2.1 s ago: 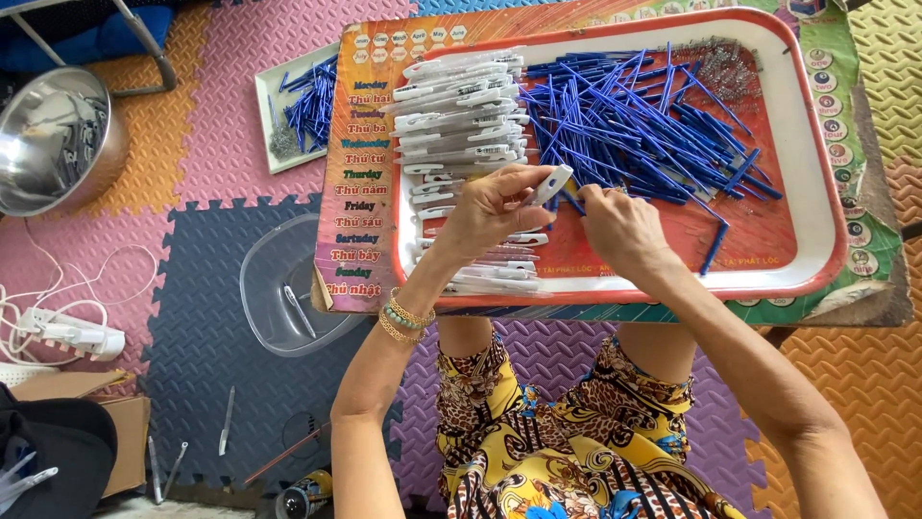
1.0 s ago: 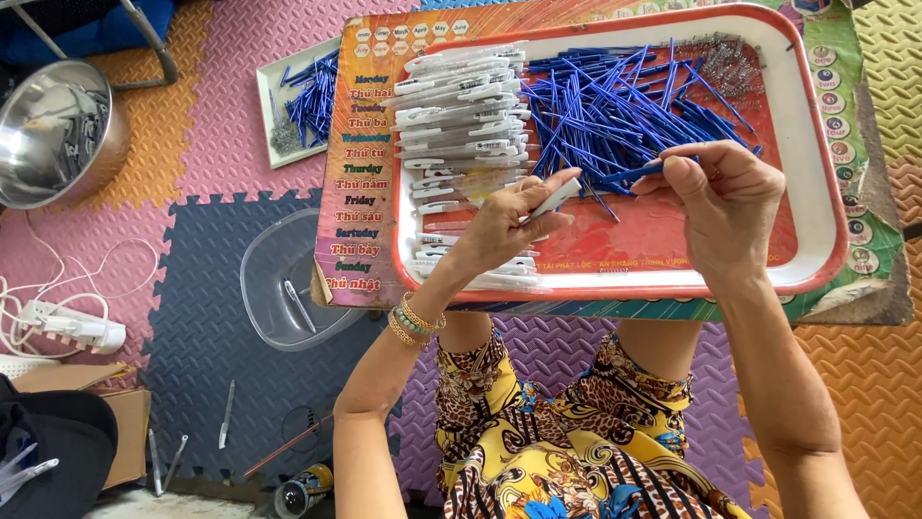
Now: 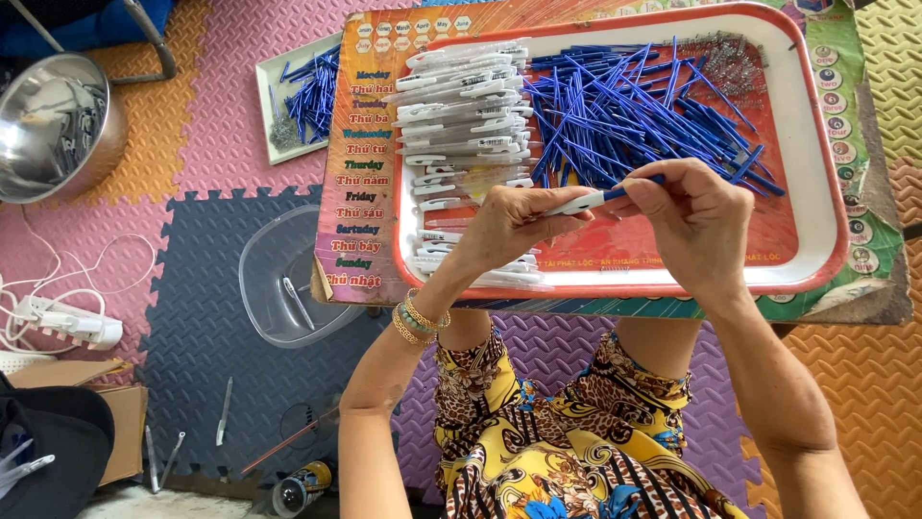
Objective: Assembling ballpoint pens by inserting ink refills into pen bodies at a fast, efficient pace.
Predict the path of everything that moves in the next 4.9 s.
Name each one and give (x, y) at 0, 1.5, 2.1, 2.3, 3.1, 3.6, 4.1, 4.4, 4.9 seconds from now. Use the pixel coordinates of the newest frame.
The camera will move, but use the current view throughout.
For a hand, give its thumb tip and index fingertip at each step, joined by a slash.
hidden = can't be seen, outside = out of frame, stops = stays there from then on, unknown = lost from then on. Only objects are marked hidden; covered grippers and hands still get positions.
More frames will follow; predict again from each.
blue ink refill: hidden hidden (787, 72) (755, 84) (725, 196) (683, 212) (658, 208) (670, 206) (661, 212)
white pen body: hidden hidden hidden hidden hidden hidden (475, 185) (488, 157) (513, 175)
left hand: (578, 229)/(590, 192) (332, 209)/(320, 185) (604, 221)/(616, 214) (615, 272)/(620, 263) (613, 220)/(629, 210) (525, 200)/(527, 185) (492, 194)/(492, 195) (479, 146)/(477, 131) (480, 162)/(483, 152)
right hand: (626, 188)/(631, 182) (616, 204)/(622, 185) (790, 114)/(795, 99) (754, 122)/(763, 122) (675, 208)/(679, 201) (638, 218)/(640, 209) (621, 219)/(622, 205) (624, 207)/(627, 197) (613, 208)/(618, 200)

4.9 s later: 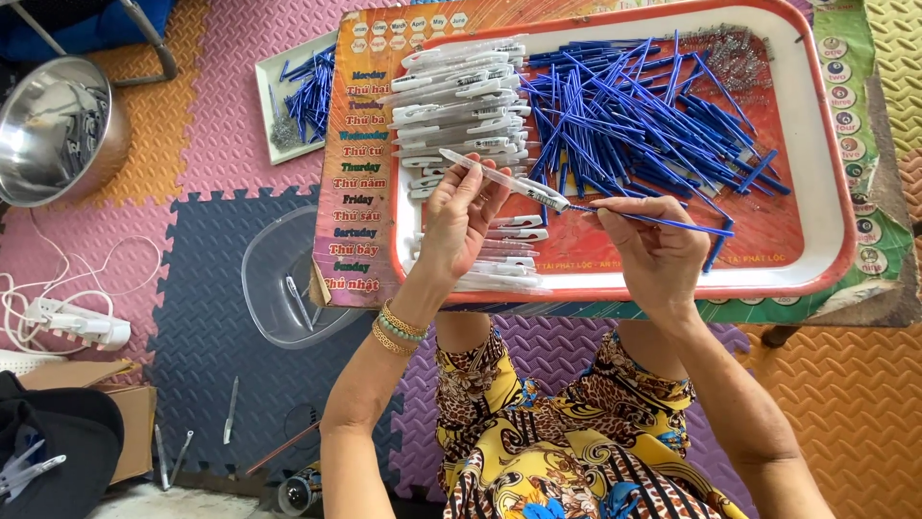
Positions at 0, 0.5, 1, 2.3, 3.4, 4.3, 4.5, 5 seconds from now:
blue ink refill: (654, 221) (687, 186) hidden hidden hidden hidden hidden hidden
white pen body: (506, 180) (546, 182) (555, 188) (574, 215) (576, 210) (555, 219) (547, 218) (544, 218)
short dark blue tube: hidden hidden hidden (641, 183) (629, 186) (620, 187) (613, 191) (604, 191)
left hand: (471, 168)/(475, 157) (514, 192)/(528, 198) (558, 211)/(559, 180) (575, 240)/(592, 193) (572, 229)/(584, 195) (558, 243)/(569, 207) (549, 242)/(563, 214) (544, 235)/(556, 209)
right hand: (606, 216)/(610, 208) (614, 179)/(625, 178) (607, 194)/(613, 170) (617, 198)/(628, 181) (635, 180)/(634, 175) (649, 171)/(676, 175) (638, 176)/(669, 178) (632, 175)/(647, 159)

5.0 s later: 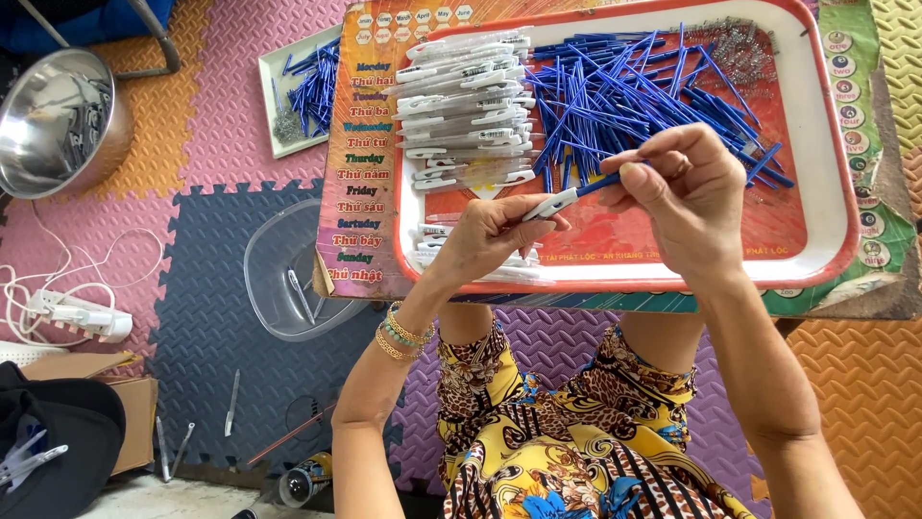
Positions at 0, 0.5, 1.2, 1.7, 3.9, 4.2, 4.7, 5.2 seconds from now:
white pen body: (547, 208) (548, 208) (557, 206) (519, 204) hidden hidden hidden hidden
blue ink refill: hidden hidden hidden hidden hidden (777, 159) outside (909, 172)
left hand: (547, 224)/(560, 199) (549, 224)/(561, 195) (555, 222)/(568, 192) (525, 218)/(540, 193) (593, 240)/(605, 211) (677, 185)/(695, 163) (764, 163)/(767, 159) (770, 180)/(785, 165)
right hand: (636, 163)/(651, 148) (624, 173)/(628, 159) (607, 183)/(631, 151) (615, 196)/(616, 155) (721, 174)/(738, 163) (765, 171)/(772, 141) (869, 181)/(892, 173) (841, 183)/(867, 175)

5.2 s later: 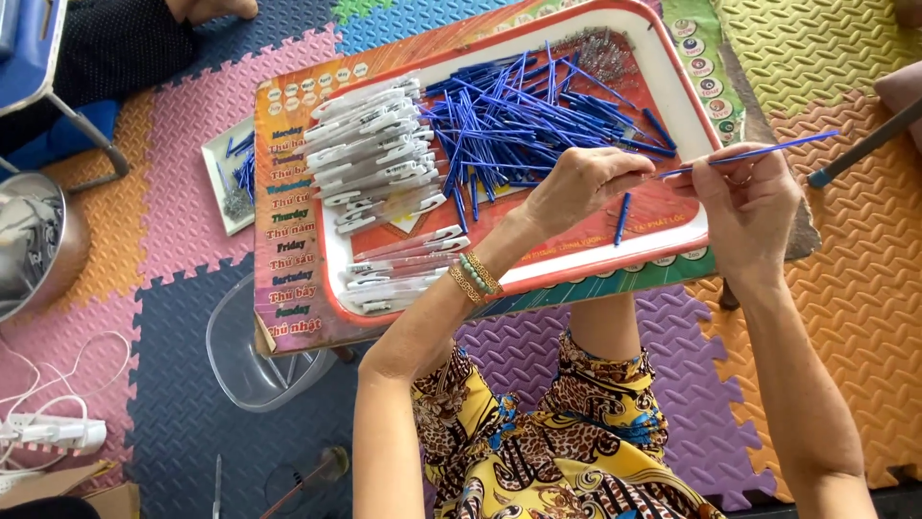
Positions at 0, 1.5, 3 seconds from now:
blue ink refill: (749, 154) (564, 192) hidden
white pen body: hidden (397, 220) (446, 212)
left hand: (643, 182)/(651, 165) (426, 236)/(424, 220) (447, 227)/(447, 199)
right hand: (699, 174)/(716, 163) (531, 209)/(534, 195) (514, 195)/(502, 166)

